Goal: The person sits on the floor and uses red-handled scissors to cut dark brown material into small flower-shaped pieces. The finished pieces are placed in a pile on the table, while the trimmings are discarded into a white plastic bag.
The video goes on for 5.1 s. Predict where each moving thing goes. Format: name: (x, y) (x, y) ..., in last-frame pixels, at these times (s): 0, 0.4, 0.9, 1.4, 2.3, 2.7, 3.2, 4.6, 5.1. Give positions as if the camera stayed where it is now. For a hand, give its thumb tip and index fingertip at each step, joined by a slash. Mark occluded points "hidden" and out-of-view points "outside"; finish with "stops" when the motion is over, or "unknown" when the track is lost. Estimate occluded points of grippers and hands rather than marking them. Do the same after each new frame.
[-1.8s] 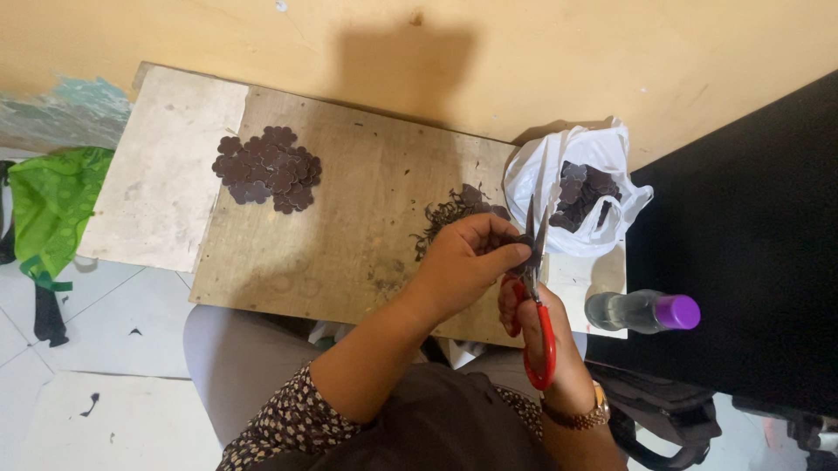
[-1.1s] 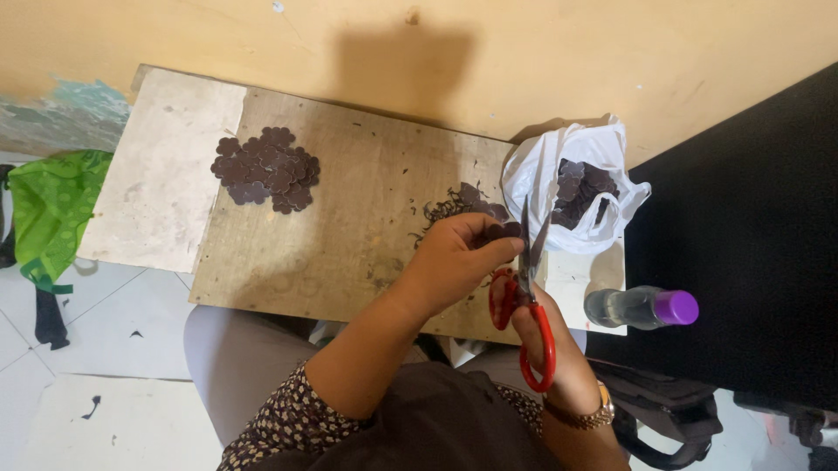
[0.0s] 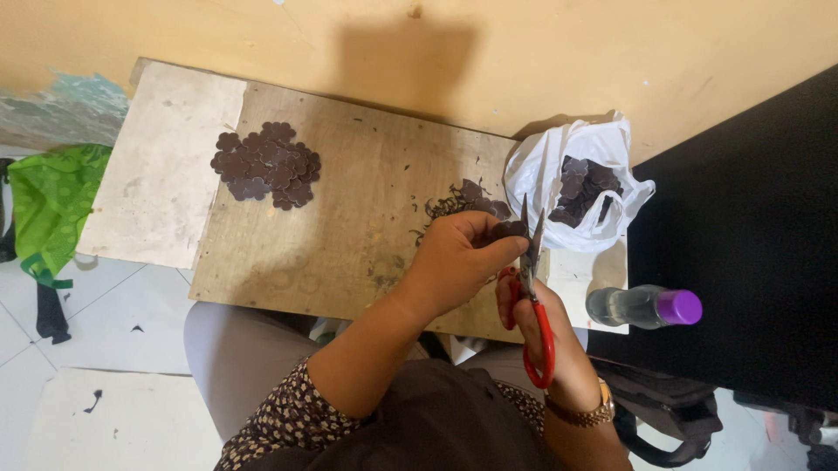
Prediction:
dark brown flower-shaped piece: (511, 233) (513, 233) (509, 231) (524, 225) (518, 229) (515, 228) (516, 230) (529, 239) (525, 244)
right hand: (525, 300)/(502, 309) (529, 300)/(505, 311) (527, 301)/(511, 313) (532, 295)/(510, 310) (529, 300)/(514, 315) (526, 299)/(513, 314) (523, 302)/(510, 312) (538, 307)/(498, 295) (550, 321)/(497, 300)

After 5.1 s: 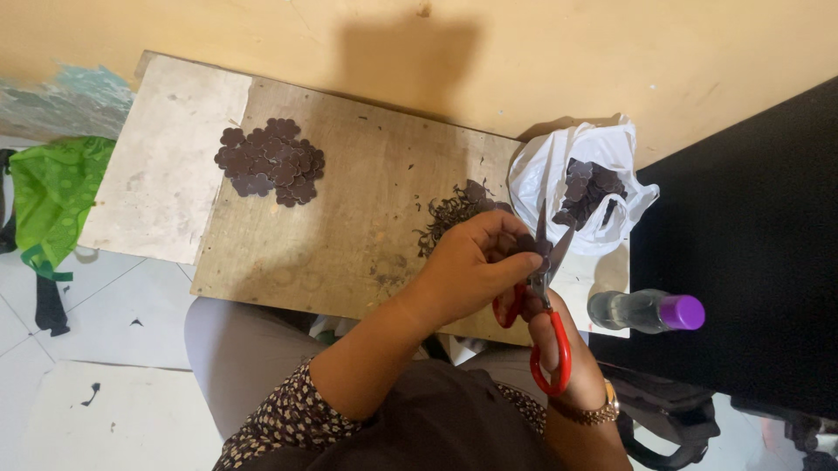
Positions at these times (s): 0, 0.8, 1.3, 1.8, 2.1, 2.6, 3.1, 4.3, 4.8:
dark brown flower-shaped piece: (529, 247) (526, 249) (527, 247) (528, 250) (530, 250) (523, 246) (531, 245) (517, 232) (514, 235)
left hand: (531, 261)/(528, 252) (523, 256)/(520, 254) (527, 254)/(524, 251) (529, 256)/(525, 254) (531, 254)/(527, 255) (528, 252)/(522, 254) (538, 250)/(533, 250) (525, 238)/(522, 241) (526, 242)/(527, 244)
right hand: (553, 325)/(499, 302) (540, 326)/(497, 302) (542, 315)/(502, 302) (548, 319)/(499, 300) (548, 314)/(503, 299) (535, 312)/(496, 288) (543, 300)/(505, 293) (526, 293)/(509, 309) (529, 292)/(507, 306)

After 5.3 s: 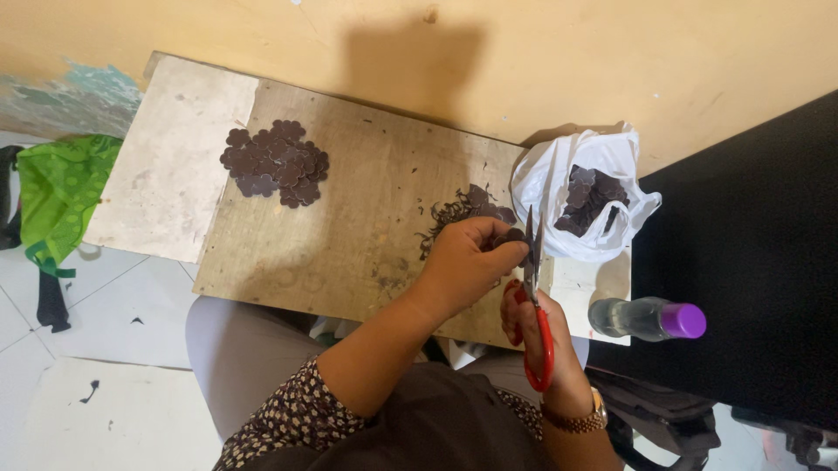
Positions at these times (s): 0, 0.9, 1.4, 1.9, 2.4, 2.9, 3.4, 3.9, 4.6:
red-handled scissors: (532, 283) (527, 273) (476, 286) (493, 271) (493, 274) (498, 265) (499, 262) (500, 256) (499, 254)
dark brown flower-shaped piece: (513, 239) (543, 265) (549, 277) (351, 217) (279, 199) hidden hidden hidden hidden
left hand: (521, 248)/(521, 251) (534, 271)/(557, 269) (533, 278)/(556, 276) (358, 210)/(355, 197) (332, 215)/(264, 188) (446, 292)/(434, 229) (463, 254)/(455, 233) (453, 230)/(449, 223) (460, 260)/(452, 229)
right hand: (526, 301)/(511, 320) (504, 269)/(493, 282) (464, 287)/(474, 264) (483, 278)/(504, 267) (482, 285)/(502, 277) (481, 269)/(508, 267) (483, 262)/(508, 263) (484, 256)/(509, 255) (484, 252)/(507, 250)

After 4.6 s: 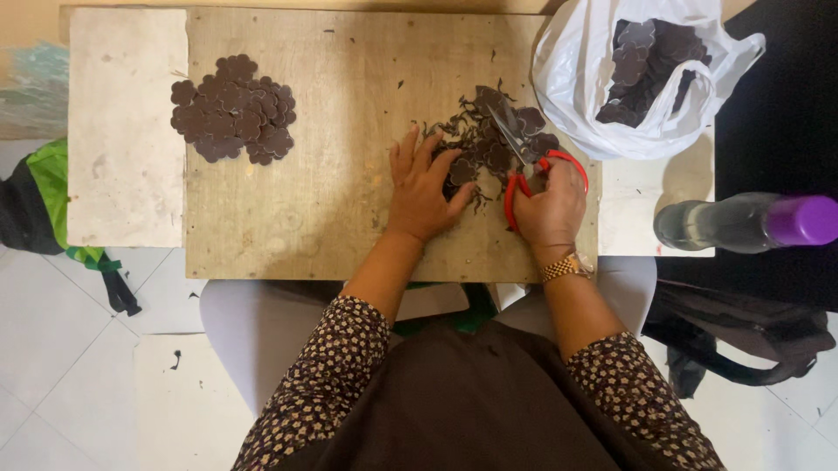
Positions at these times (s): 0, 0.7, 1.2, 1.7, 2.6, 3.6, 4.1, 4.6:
red-handled scissors: (529, 164) (528, 161) (578, 123) (735, 23) (568, 148) (575, 147) (547, 163) (566, 222)
dark brown flower-shaped piece: (461, 171) (454, 168) (492, 164) (547, 29) (566, 53) (579, 51) (506, 56) (425, 81)
left hand: (479, 181)/(463, 144) (451, 175)/(457, 168) (470, 159)/(482, 168) (516, 48)/(521, 28) (554, 91)/(540, 77) (552, 98)/(552, 73) (473, 52)/(503, 68) (452, 53)/(449, 95)
right hand: (509, 165)/(539, 157) (509, 161)/(541, 150) (526, 153)/(533, 137) (576, 44)/(620, 49) (544, 185)/(512, 152) (560, 168)/(522, 138) (513, 194)/(498, 146) (548, 280)/(508, 218)

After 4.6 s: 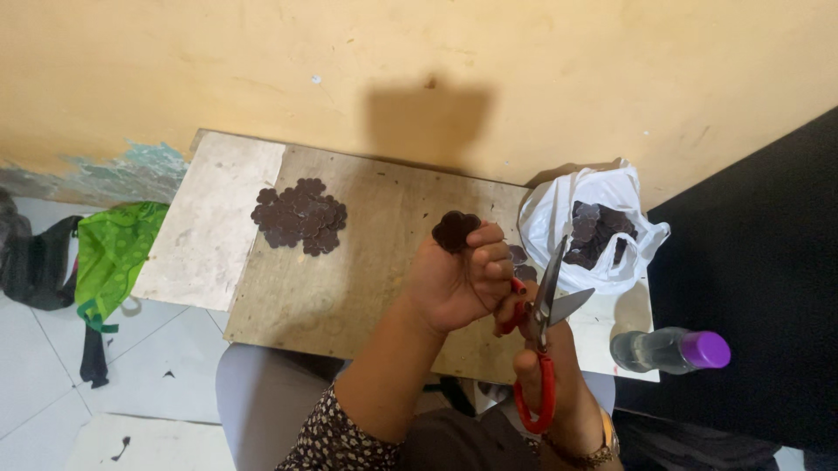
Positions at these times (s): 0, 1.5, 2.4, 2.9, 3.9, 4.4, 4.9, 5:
red-handled scissors: (540, 327) (544, 283) (546, 289) (544, 290) (546, 299) stops
dark brown flower-shaped piece: (456, 232) (540, 227) (541, 231) (537, 232) (536, 247) (533, 259) stops
left hand: (473, 218)/(470, 242) (532, 243)/(523, 244) (528, 243)/(518, 246) (527, 243)/(517, 242) (534, 260)/(528, 254) (534, 266)/(530, 260) (528, 268)/(531, 265) (531, 268)/(531, 267)
right hand: (528, 357)/(502, 324) (533, 299)/(505, 279) (538, 304)/(518, 311) (535, 306)/(521, 320) (539, 317)/(508, 311) (542, 331)/(504, 308) (540, 327)/(512, 321) (540, 326)/(511, 317)

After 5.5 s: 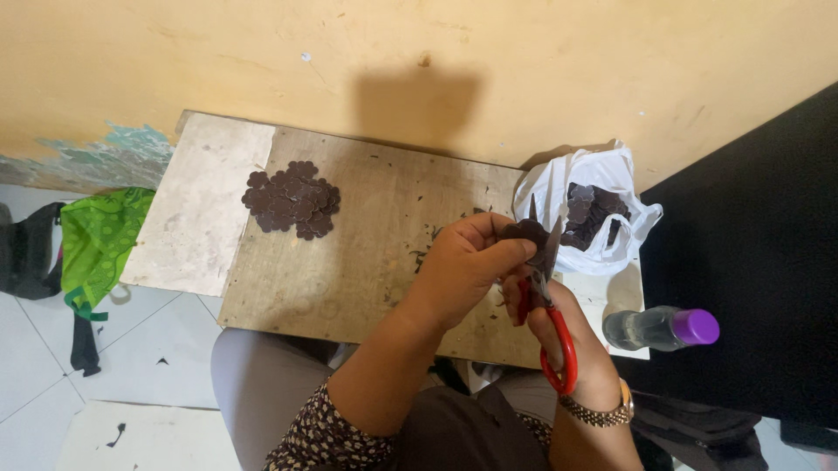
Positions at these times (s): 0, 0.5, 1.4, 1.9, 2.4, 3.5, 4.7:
red-handled scissors: (541, 287) (541, 287) (550, 281) (550, 279) (550, 269) (551, 274) (544, 270)
dark brown flower-shaped piece: (525, 237) (525, 236) (536, 246) (541, 246) (544, 237) (540, 240) (520, 223)
left hand: (524, 246)/(528, 245) (523, 244)/(527, 242) (538, 251)/(537, 251) (541, 250)/(538, 248) (548, 244)/(545, 241) (541, 244)/(540, 237) (530, 231)/(529, 221)
right hand: (533, 309)/(506, 300) (537, 314)/(502, 296) (547, 307)/(508, 293) (556, 303)/(515, 304) (551, 285)/(515, 282) (546, 289)/(521, 299) (539, 281)/(522, 299)

